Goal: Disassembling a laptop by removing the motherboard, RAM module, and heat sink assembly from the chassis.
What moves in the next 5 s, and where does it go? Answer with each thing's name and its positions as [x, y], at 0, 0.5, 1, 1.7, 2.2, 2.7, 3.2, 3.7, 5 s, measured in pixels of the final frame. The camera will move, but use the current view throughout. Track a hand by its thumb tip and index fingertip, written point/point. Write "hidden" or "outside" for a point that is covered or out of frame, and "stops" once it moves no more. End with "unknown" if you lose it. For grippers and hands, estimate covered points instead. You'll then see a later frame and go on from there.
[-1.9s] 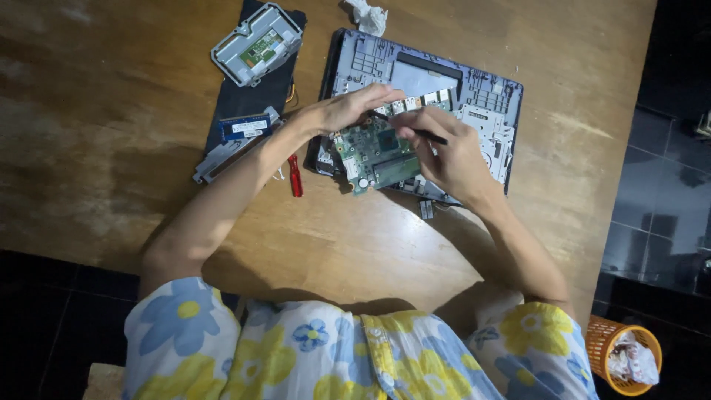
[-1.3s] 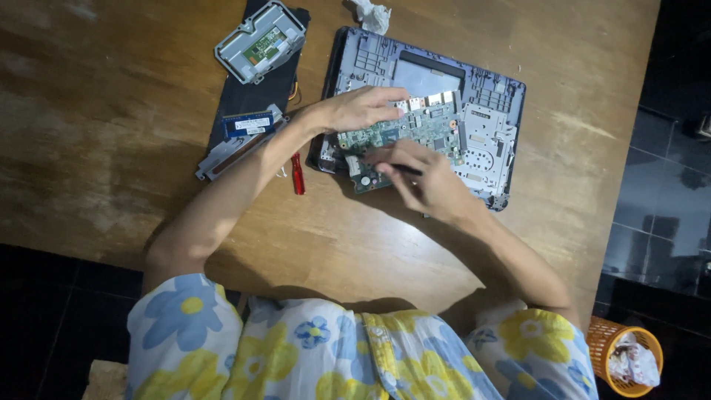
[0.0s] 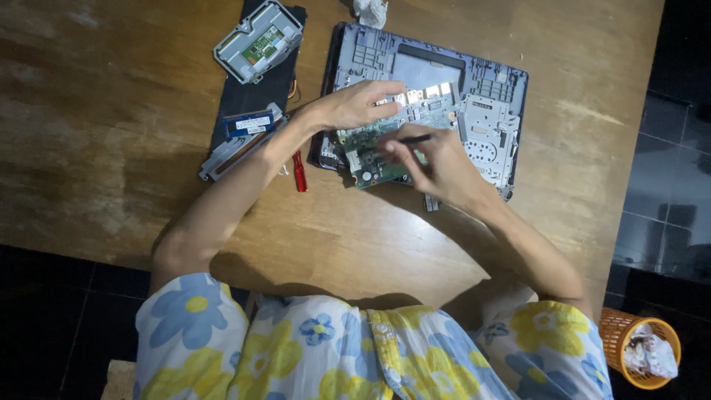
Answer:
green laptop motherboard: [399, 131] [400, 130] [400, 132] [402, 131] [403, 131] [407, 132] [407, 129] [407, 133] [416, 133]
thin black brush: [404, 142] [412, 143] [411, 158] [412, 158] [428, 147] [446, 132] [428, 143] [436, 176] [487, 175]
right hand: [386, 147]/[384, 159] [397, 149]/[392, 158] [393, 163]/[391, 170] [397, 166]/[398, 173] [417, 149]/[416, 153] [435, 130]/[436, 135] [400, 143]/[392, 147] [418, 177]/[408, 182] [464, 172]/[456, 178]

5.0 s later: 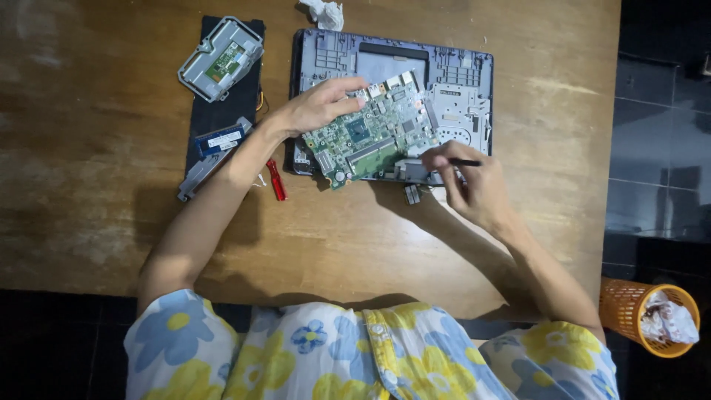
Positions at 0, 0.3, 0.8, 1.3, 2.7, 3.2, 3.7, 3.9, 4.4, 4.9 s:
green laptop motherboard: [369, 129] [371, 135] [369, 94] [383, 134] [373, 139] stops
thin black brush: [447, 161] [429, 150] [521, 109] [446, 115] [269, 86] [276, 98] stops
blue RAM module: [220, 140] [220, 140] hidden hidden [229, 138] [236, 85] [344, 108] [352, 116] [362, 102] [360, 106]
crumpled white tissue: [325, 13] [325, 13] [325, 13] [325, 13] [325, 13] [315, 2] [338, 82] [347, 91] [366, 86] [369, 108]
left hand: [361, 101]/[371, 85] [364, 105]/[374, 87] [377, 67]/[389, 51] [390, 119]/[408, 75] [231, 158]/[224, 135] [242, 96]/[226, 76] [338, 108]/[346, 75] [344, 112]/[360, 79] [347, 106]/[359, 71] [343, 110]/[361, 80]
right hand: [432, 161]/[427, 168] [428, 154]/[422, 160] [506, 124]/[490, 115] [442, 136]/[427, 115] [260, 144]/[275, 106] outside [350, 103]/[340, 107] [360, 99]/[351, 100] [378, 89]/[364, 89] [382, 116]/[370, 122]

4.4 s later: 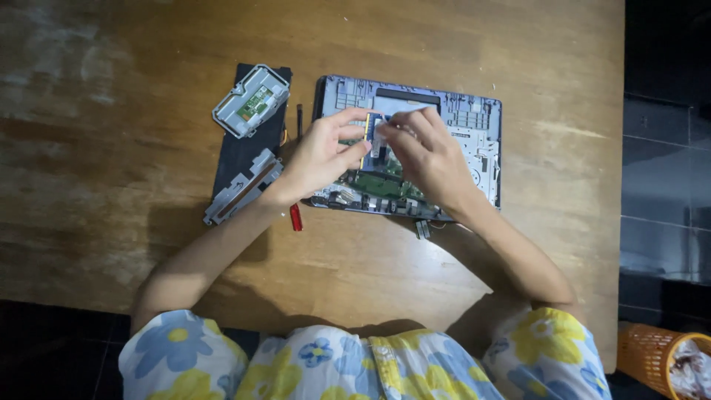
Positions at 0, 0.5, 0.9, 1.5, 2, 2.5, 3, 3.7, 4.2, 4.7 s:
blue RAM module: [377, 143] [375, 147] [376, 153] [378, 154] [381, 157] [382, 161] [384, 159] [388, 162] [387, 160] [387, 153]
crumpled white tissue: [381, 130] [383, 148] [391, 140] [390, 138] [387, 162] [391, 158] [388, 166] [404, 157] [404, 156] [401, 167]
left hand: [363, 145]/[375, 114] [359, 149]/[377, 122] [366, 159]/[383, 129] [368, 159]/[380, 129] [369, 159]/[381, 129] [372, 163]/[386, 131] [370, 163]/[385, 132] [377, 166]/[395, 133] [379, 159]/[395, 128] [375, 156]/[391, 125]
right hand: [392, 132]/[379, 132] [395, 155]/[384, 160] [400, 155]/[395, 158] [394, 159]/[393, 161] [391, 174]/[390, 176] [396, 168]/[394, 168] [393, 173]/[389, 176] [409, 172]/[408, 169] [406, 174]/[405, 173] [408, 178]/[407, 177]

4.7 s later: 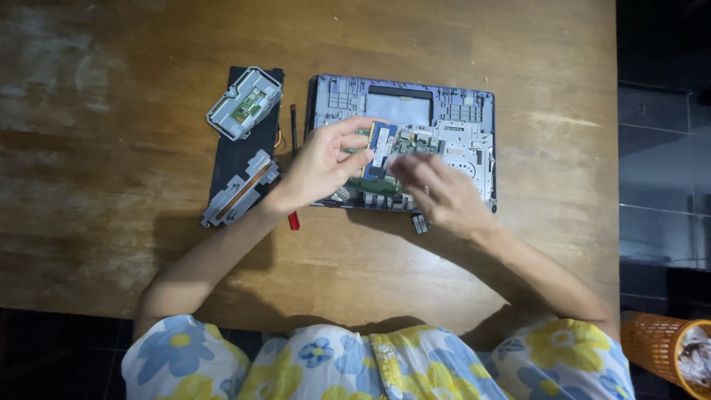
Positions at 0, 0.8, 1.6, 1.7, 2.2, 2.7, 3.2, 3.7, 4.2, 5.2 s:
crumpled white tissue: [392, 162] [386, 158] [385, 150] [393, 142] [387, 162] [393, 145] [383, 167] [370, 165] [391, 138] [411, 134]
left hand: [368, 153]/[383, 122] [370, 160]/[388, 131] [370, 160]/[393, 134] [365, 157]/[386, 131] [366, 153]/[382, 126] [364, 163]/[385, 134] [365, 155]/[387, 127] [372, 121]/[420, 139] [378, 138]/[392, 166] [384, 150]/[390, 155]
right hand: [401, 174]/[400, 173] [395, 171]/[393, 172] [396, 160]/[387, 163] [403, 155]/[395, 156] [395, 173]/[386, 176] [401, 158]/[398, 159] [394, 181]/[389, 180] [382, 177]/[375, 173] [396, 160]/[397, 155] [427, 144]/[412, 141]

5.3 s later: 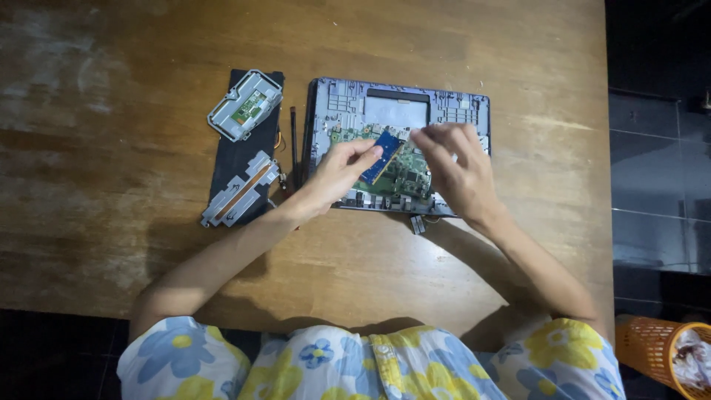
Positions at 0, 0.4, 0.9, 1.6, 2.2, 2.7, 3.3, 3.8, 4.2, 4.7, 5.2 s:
blue RAM module: [382, 158] [382, 163] [382, 168] [387, 158] [385, 161] [384, 159] [385, 162] [390, 159] [391, 166] [391, 160] [389, 170]
crumpled white tissue: [414, 136] [398, 153] [403, 152] [396, 178] [389, 187] [409, 176] [395, 181] [397, 162] [397, 148] [422, 139] [404, 152]
left hand: [377, 150]/[384, 146] [390, 156]/[392, 157] [387, 162]/[390, 164] [394, 151]/[396, 154] [392, 152]/[391, 155] [390, 153]/[392, 152] [391, 160]/[394, 154] [384, 160]/[397, 155] [388, 170]/[397, 156] [381, 161]/[393, 152] [383, 168]/[399, 148]
right hand: [433, 144]/[413, 135] [408, 161]/[398, 161] [407, 166]/[402, 167] [401, 185]/[396, 185] [394, 194]/[390, 196] [412, 194]/[403, 187] [401, 189]/[400, 186] [389, 186]/[385, 187] [407, 158]/[400, 160] [431, 140]/[420, 139] [416, 166]/[398, 159]

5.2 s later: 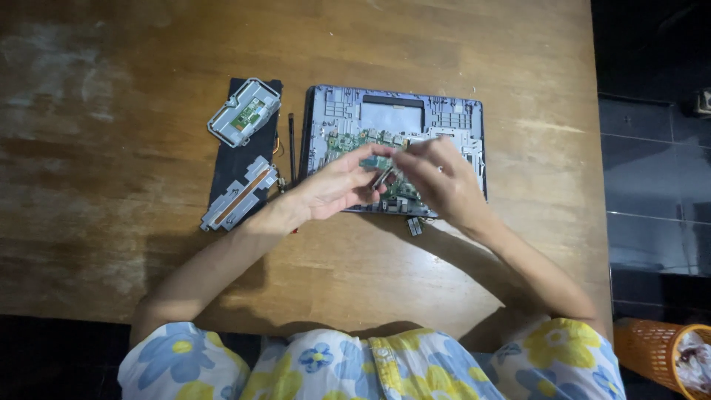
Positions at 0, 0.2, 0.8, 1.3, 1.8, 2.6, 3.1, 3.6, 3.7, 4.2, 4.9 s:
blue RAM module: [384, 174] [390, 169] [387, 163] [384, 162] [384, 159] [378, 165] [371, 158] [326, 119] [291, 101] [247, 107] [240, 118]
crumpled white tissue: [398, 156] [411, 158] [418, 157] [408, 175] [404, 182] [401, 178] [406, 158] [379, 158] [363, 145] [277, 86] [289, 89]
left hand: [378, 172]/[394, 153] [375, 149]/[400, 159] [386, 161]/[374, 176] [381, 158]/[369, 172] [381, 155]/[368, 171] [374, 162]/[361, 176] [365, 159]/[354, 175] [328, 124]/[331, 141] [287, 106]/[304, 105] [239, 106]/[246, 99] [223, 111]/[254, 125]
right hand: [410, 169]/[392, 163] [411, 158]/[409, 155] [406, 155]/[408, 153] [395, 169]/[398, 172] [394, 177]/[397, 176] [385, 173]/[391, 173] [393, 169]/[400, 155] [379, 162]/[378, 161] [375, 152]/[365, 148] [295, 84]/[281, 82] [282, 128]/[281, 131]

